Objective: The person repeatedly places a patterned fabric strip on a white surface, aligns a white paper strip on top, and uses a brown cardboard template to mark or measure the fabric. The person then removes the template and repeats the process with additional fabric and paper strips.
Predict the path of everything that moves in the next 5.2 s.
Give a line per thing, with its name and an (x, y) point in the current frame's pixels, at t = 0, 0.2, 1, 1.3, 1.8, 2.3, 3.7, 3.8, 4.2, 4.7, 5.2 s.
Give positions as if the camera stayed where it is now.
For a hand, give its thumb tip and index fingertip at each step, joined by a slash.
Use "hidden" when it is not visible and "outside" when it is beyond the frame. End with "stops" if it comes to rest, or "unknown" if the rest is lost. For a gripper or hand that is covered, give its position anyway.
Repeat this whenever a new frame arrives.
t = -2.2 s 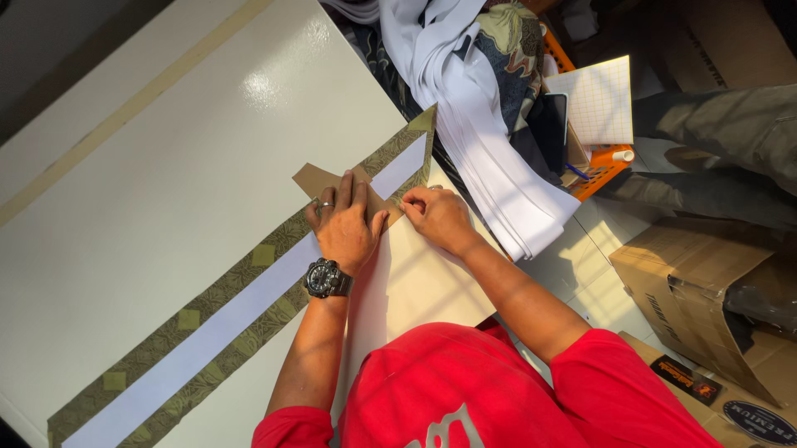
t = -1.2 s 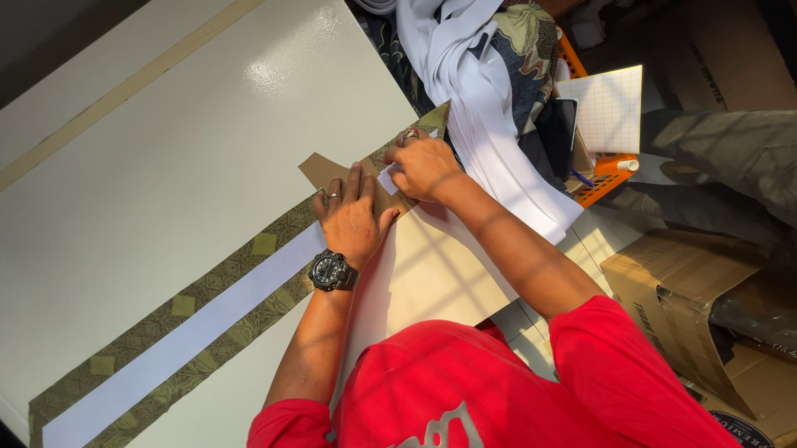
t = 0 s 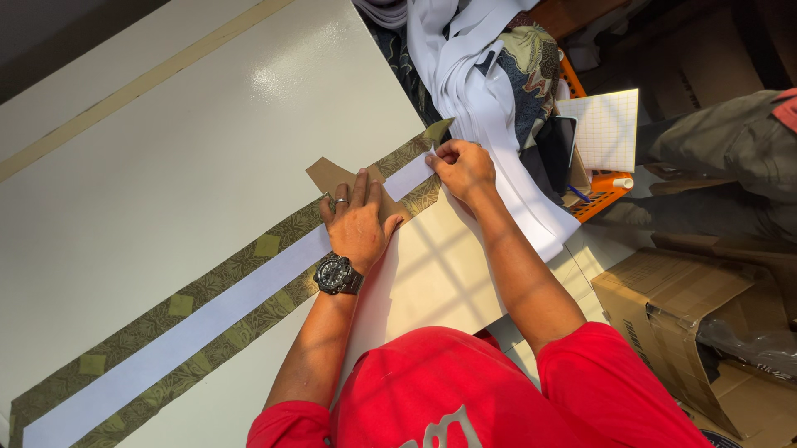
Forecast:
brown cardboard template: (346, 184) (347, 184) (347, 184) (348, 183) (350, 185) (342, 184) (387, 276) (400, 279) stops
olive patterned fabric strip: (243, 261) (243, 261) (243, 261) (243, 261) (243, 261) (243, 261) (219, 273) (227, 269) (225, 277) (232, 270) (215, 285)
white paper strip: (243, 296) (243, 297) (243, 297) (243, 298) (248, 297) (246, 301) (238, 294) (244, 291) (238, 302) (242, 297) (223, 315)
left hand: (399, 221)/(375, 184) (399, 222)/(375, 184) (398, 222)/(375, 184) (400, 222)/(376, 184) (399, 224)/(376, 186) (394, 221)/(369, 186) (188, 349)/(148, 363) (187, 350)/(149, 366) (184, 353)/(151, 371) (174, 348)/(135, 367) (169, 358)/(124, 382)
right hand: (429, 160)/(438, 159) (432, 161)/(441, 159) (414, 184)/(447, 139) (415, 184)/(445, 136) (440, 154)/(461, 122) (434, 156)/(445, 152) (422, 252)/(421, 237) (421, 231)/(425, 220) (402, 227)/(412, 194) (416, 230)/(422, 200) (408, 228)/(420, 196)

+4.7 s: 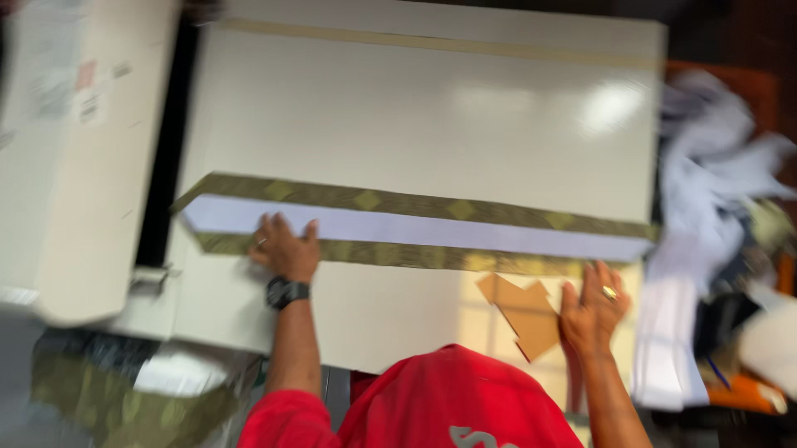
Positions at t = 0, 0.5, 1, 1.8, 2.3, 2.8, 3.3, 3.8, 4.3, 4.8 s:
olive patterned fabric strip: (405, 204) (389, 206) (391, 204) (396, 203) (391, 193) (392, 187) (406, 165) (399, 153) (335, 140) (335, 140)
white paper strip: (402, 229) (392, 229) (394, 228) (398, 226) (386, 219) (388, 212) (405, 189) (398, 178) (333, 165) (333, 165)
olive patterned fabric strip: (124, 404) (124, 404) (124, 404) (124, 404) (124, 404) (124, 404) (124, 404) (124, 404) (124, 404) (135, 447)
left hand: (313, 225)/(277, 216) (315, 229)/(273, 220) (308, 226)/(269, 217) (304, 224)/(263, 218) (331, 242)/(291, 232) (324, 232)/(285, 220) (316, 206)/(278, 195) (310, 200)/(270, 191) (293, 282)/(261, 271) (234, 422)/(233, 435)
right hand: (565, 285)/(588, 266) (560, 279)/(585, 262) (562, 278)/(587, 260) (566, 278)/(591, 259) (576, 277)/(599, 260) (565, 270)/(587, 253) (569, 250)/(588, 230) (570, 241)/(588, 220) (564, 274)/(579, 253) (531, 279)/(543, 262)

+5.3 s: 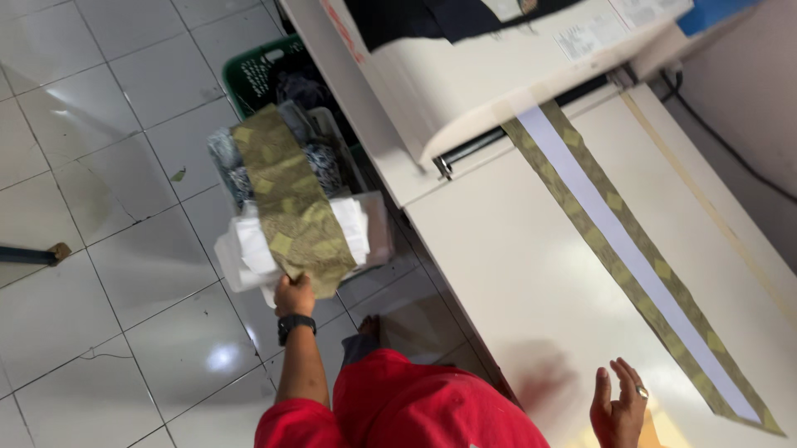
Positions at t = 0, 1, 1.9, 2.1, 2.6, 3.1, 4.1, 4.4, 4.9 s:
olive patterned fabric strip: (293, 202) (359, 183) (357, 178) (356, 182) (356, 179) (348, 189) (318, 189) (309, 185) (254, 59)
left hand: (307, 273)/(297, 278) (393, 260)/(382, 256) (382, 242)/(388, 247) (368, 250)/(378, 258) (356, 261)/(356, 246) (361, 272)/(364, 269) (352, 292)/(344, 303) (353, 276)/(348, 260) (201, 5)/(215, 7)
right hand: (602, 370)/(611, 364) (390, 292)/(401, 263) (411, 267)/(408, 254) (410, 264)/(409, 252) (395, 279)/(404, 264) (400, 272)/(409, 271) (396, 249)/(403, 248) (372, 284)/(376, 279) (412, 300)/(413, 285)

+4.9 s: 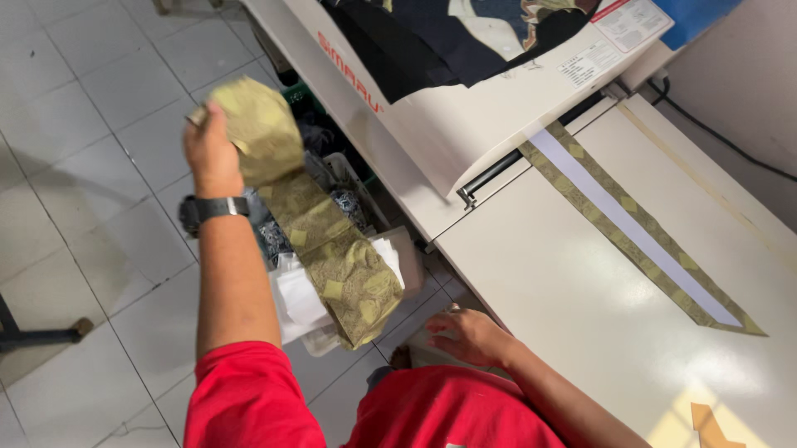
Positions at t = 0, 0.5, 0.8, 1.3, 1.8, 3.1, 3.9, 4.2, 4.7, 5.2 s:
olive patterned fabric strip: (255, 131) (403, 124) outside (638, 326) (642, 406) (637, 329) (574, 315) (580, 316) (689, 312) (689, 312)
left hand: (210, 95)/(220, 93) (532, 253)/(500, 254) (786, 413)/(786, 359) (623, 337)/(603, 312) (482, 266)/(462, 260) (534, 264)/(528, 223) (537, 268)/(533, 233) (538, 271)/(536, 239) outside (729, 383)/(709, 376)
right hand: (433, 342)/(431, 326) (444, 340)/(442, 322) (481, 369)/(469, 335) (700, 322)/(681, 295) outside outside outside outside outside outside

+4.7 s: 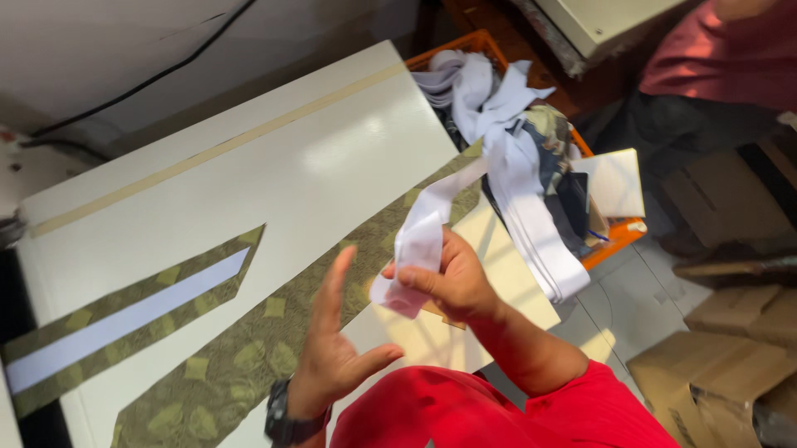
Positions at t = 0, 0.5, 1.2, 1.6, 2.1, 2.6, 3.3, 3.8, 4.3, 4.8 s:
white paper strip: (421, 239) (405, 292) (417, 312) (340, 305) (340, 303) (341, 301) (338, 300) (329, 294) (324, 310) (324, 310)
left hand: (390, 346)/(348, 272) (327, 396)/(323, 399) outside outside outside outside (194, 415)/(148, 442) (173, 407)/(126, 432) (201, 405)/(157, 428) (196, 389)/(150, 415)
right hand: (413, 270)/(408, 242) (467, 184)/(457, 152) (541, 168)/(538, 170) (462, 182)/(462, 189) (452, 192)/(453, 195) (455, 193)/(456, 196) (454, 192)/(454, 195) (455, 197)/(456, 197) (478, 187)/(483, 187) (486, 174)/(491, 173)

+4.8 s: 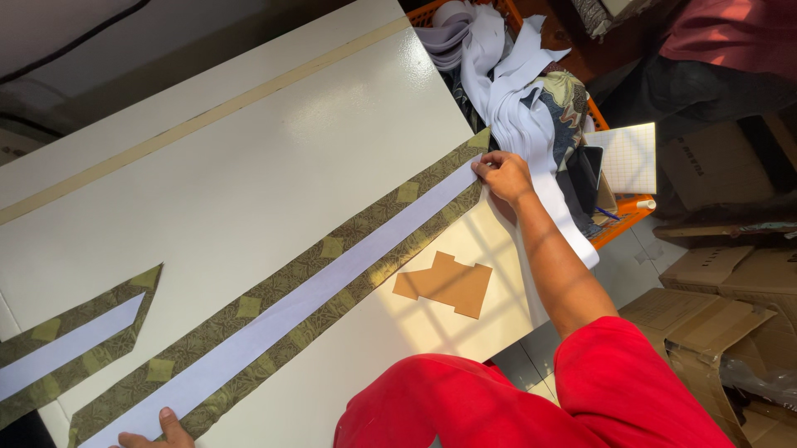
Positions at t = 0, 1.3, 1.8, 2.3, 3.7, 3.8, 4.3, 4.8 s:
brown cardboard template: (447, 284) (307, 321) (230, 358) (226, 349) (229, 354) (230, 356) (228, 350) (227, 347)
white paper strip: (298, 302) (289, 288) stops
left hand: (157, 393)/(105, 422) (248, 429)/(253, 418) outside outside outside outside outside outside
right hand: (474, 165)/(478, 164) (271, 415)/(267, 385) (148, 414)/(154, 401) (138, 400)/(144, 383) (84, 412)/(77, 409) stops

